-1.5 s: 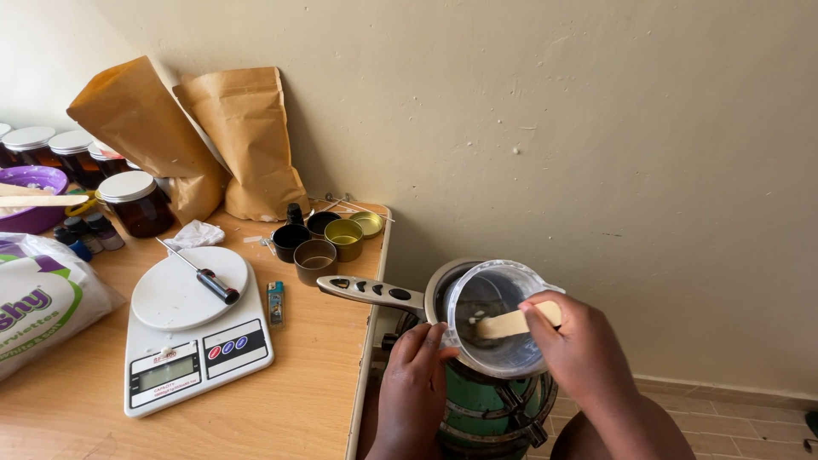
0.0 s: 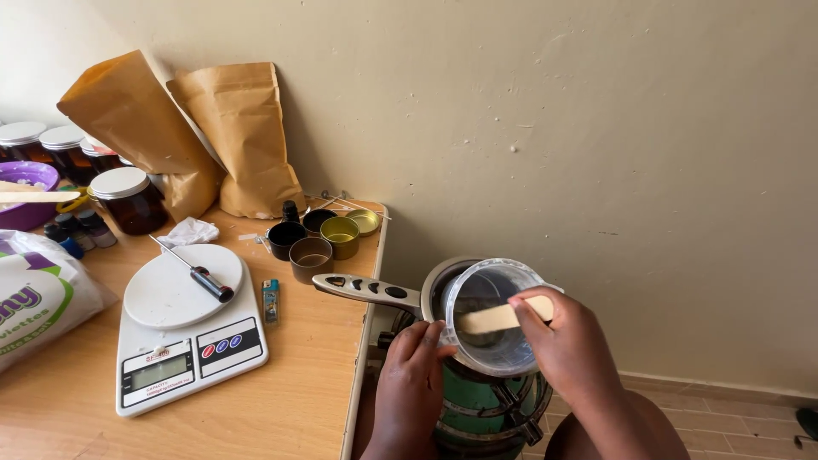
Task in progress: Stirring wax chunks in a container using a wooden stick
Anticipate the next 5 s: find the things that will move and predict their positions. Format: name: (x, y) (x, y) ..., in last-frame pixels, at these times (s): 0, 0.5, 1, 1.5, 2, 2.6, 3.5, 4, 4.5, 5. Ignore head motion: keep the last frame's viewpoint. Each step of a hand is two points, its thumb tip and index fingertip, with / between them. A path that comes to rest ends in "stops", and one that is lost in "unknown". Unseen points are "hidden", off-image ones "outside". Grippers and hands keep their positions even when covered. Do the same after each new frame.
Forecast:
wooden stirring stick: (506, 316) (502, 317) (501, 314) (503, 315) (504, 311) (539, 310) (519, 282) stops
clear plastic measuring jug: (498, 317) (499, 318) (500, 317) (500, 319) (500, 317) (498, 311) (502, 309) (484, 297) (506, 306) (520, 295)
left hand: (442, 348)/(442, 323) (442, 349)/(443, 325) (442, 349)/(443, 325) (440, 351)/(442, 326) (440, 349)/(442, 324) (471, 358)/(451, 329) (480, 371)/(467, 344) (480, 383)/(464, 336) (492, 384)/(460, 336) (449, 364)/(443, 336)
right hand: (518, 303)/(513, 307) (513, 305)/(508, 311) (513, 304)/(507, 309) (514, 304)/(508, 305) (515, 306)/(510, 300) (560, 299)/(594, 281) (481, 371)/(484, 378) (478, 363)/(482, 366) (551, 350)/(551, 353) (588, 323)/(578, 313)

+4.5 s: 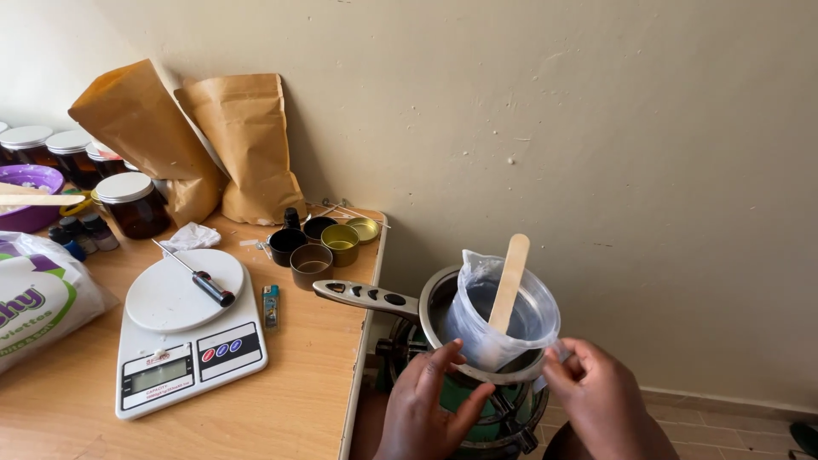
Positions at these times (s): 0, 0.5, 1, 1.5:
clear plastic measuring jug: (502, 314) (516, 304) (507, 310) (503, 318)
left hand: (488, 390)/(458, 343) (447, 370)/(441, 343) (428, 357)/(430, 335) (430, 358)/(431, 336)
right hand: (546, 358)/(546, 360) (582, 332)/(573, 322) (575, 344)/(567, 328) (569, 346)/(563, 330)

